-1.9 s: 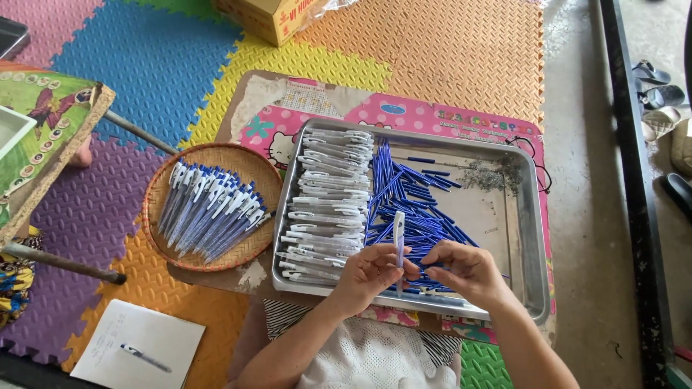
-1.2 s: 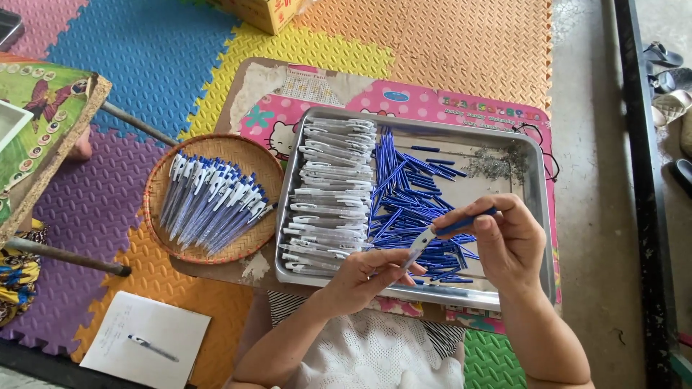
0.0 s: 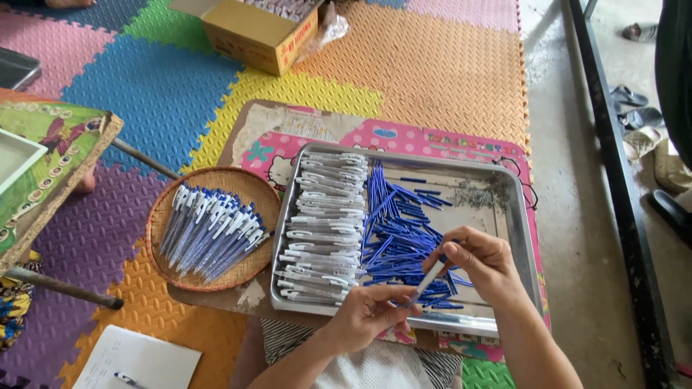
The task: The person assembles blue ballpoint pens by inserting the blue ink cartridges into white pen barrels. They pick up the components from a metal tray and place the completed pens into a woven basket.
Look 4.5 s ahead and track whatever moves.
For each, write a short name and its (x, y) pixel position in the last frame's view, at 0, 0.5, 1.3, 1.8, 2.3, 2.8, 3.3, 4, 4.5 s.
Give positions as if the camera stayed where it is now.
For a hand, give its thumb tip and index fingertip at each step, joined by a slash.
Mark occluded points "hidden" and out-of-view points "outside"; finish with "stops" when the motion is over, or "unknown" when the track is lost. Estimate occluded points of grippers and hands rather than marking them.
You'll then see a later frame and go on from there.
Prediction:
white and clear pen barrel: (424, 284) (424, 275) (422, 285) (415, 283) (413, 306) (399, 297) (203, 240) (206, 239) (199, 233)
left hand: (407, 313)/(418, 289) (410, 305)/(421, 280) (409, 311)/(421, 289) (401, 299)/(411, 281) (395, 315)/(407, 298) (375, 309)/(390, 291) (210, 254)/(211, 242) (206, 258)/(206, 245) (207, 246)/(206, 235)
right hand: (445, 248)/(435, 254) (459, 244)/(443, 233) (441, 279)/(440, 255) (417, 285)/(434, 245) (447, 290)/(421, 298) (398, 301)/(396, 279) (432, 337)/(425, 329) (414, 305)/(412, 286) (411, 302)/(408, 280)

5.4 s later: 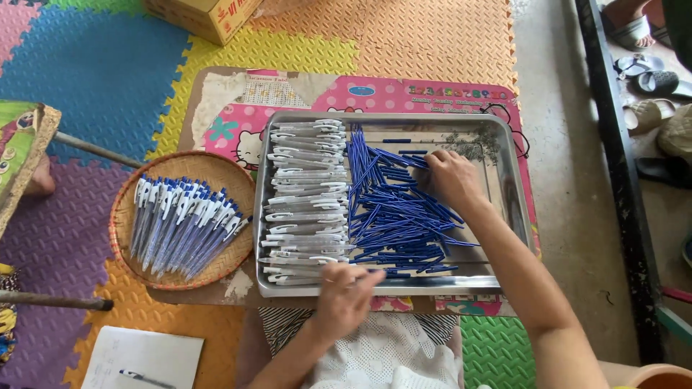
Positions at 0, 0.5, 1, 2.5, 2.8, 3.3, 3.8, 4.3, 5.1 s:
thin blue ink cartridge: hidden hidden hidden hidden hidden hidden (447, 253) (430, 260) (464, 244)
left hand: (369, 283)/(378, 273) (395, 295)/(399, 284) (400, 268)/(400, 245) (399, 269)/(400, 264) (400, 271)/(400, 266) (397, 268)/(399, 258) (387, 265)/(376, 251) (398, 272)/(391, 267) (310, 218)/(317, 212)
right hand: (436, 171)/(427, 157) (482, 216)/(472, 200) (413, 262)/(412, 259) (425, 164)/(420, 154) (423, 164)/(419, 161) (420, 171)/(416, 164) (440, 260)/(443, 255) (429, 266)/(421, 263) (457, 243)/(453, 236)

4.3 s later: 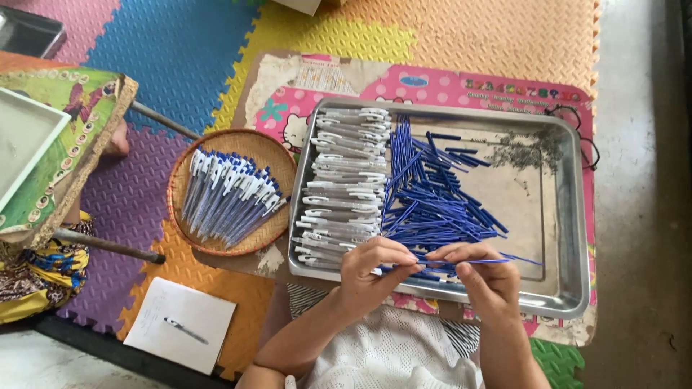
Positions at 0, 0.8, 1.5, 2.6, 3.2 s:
thin blue ink cartridge: (460, 261) (503, 252) (497, 251) (499, 250) hidden
white and clear pen barrel: hidden (336, 198) (357, 203) (408, 216) (414, 281)
left hand: (422, 268)/(417, 261) (344, 203)/(351, 198) (361, 195)/(352, 163) (390, 209)/(370, 196) (403, 292)/(412, 286)
right hand: (458, 267)/(449, 263) (495, 249)/(491, 241) (493, 250)/(483, 243) (495, 253)/(487, 245) (439, 275)/(441, 245)

